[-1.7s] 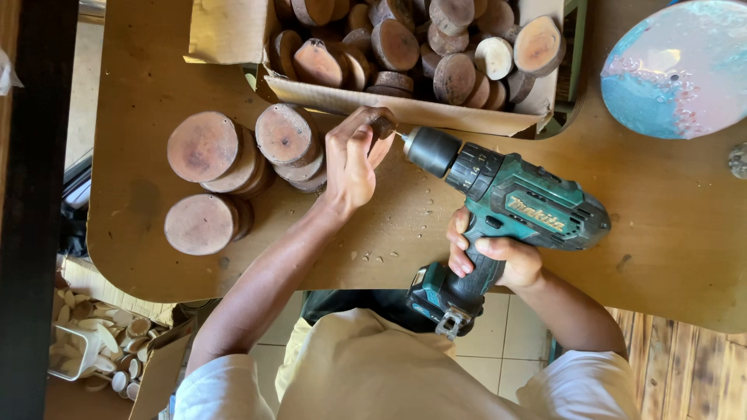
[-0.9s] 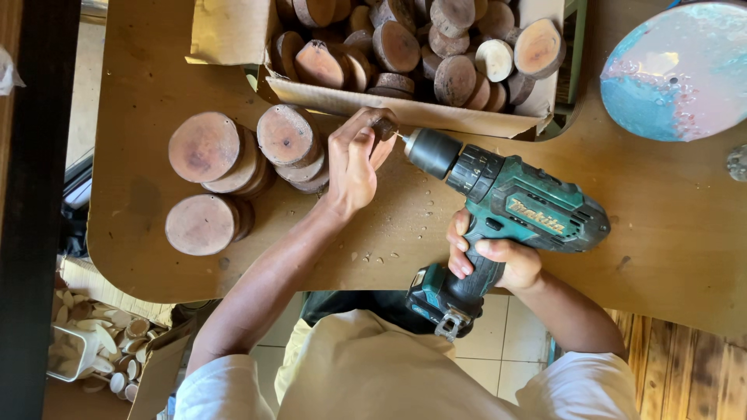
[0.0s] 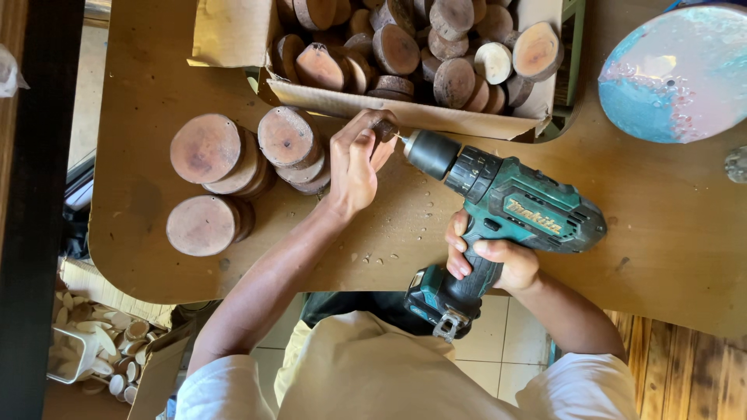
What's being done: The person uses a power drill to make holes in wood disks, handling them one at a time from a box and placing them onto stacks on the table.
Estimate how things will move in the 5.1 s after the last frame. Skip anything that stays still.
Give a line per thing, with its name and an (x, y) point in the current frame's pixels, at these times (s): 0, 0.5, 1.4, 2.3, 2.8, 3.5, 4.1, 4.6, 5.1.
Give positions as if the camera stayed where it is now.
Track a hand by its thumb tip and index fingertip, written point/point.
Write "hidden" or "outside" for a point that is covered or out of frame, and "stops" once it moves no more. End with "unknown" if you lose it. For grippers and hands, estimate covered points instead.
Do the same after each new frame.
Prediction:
left hand: (367, 124)/(400, 131) (368, 125)/(401, 132) (371, 126)/(401, 131) (368, 127)/(400, 133) (370, 128)/(404, 133) (364, 126)/(400, 131) (363, 127)/(396, 140) (371, 131)/(406, 138) (376, 136)/(409, 118)

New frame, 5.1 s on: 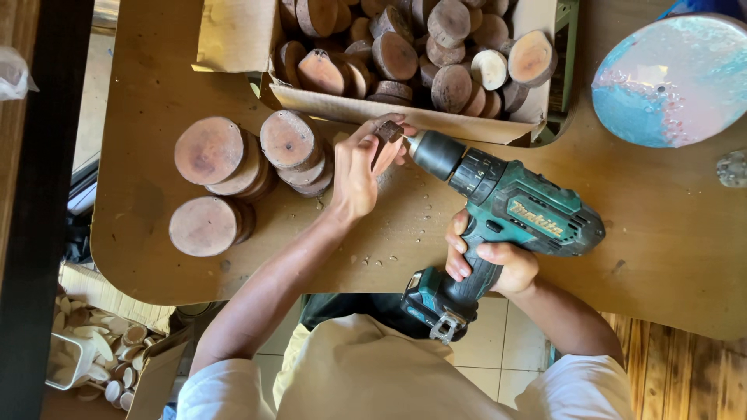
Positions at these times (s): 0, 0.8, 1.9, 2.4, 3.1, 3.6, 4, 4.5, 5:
left hand: (375, 138)/(407, 121) (375, 135)/(400, 147) (363, 128)/(397, 147) (363, 131)/(401, 138) (367, 131)/(397, 145) (365, 130)/(400, 141) (366, 131)/(389, 151) (365, 133)/(401, 142) (370, 133)/(395, 151)

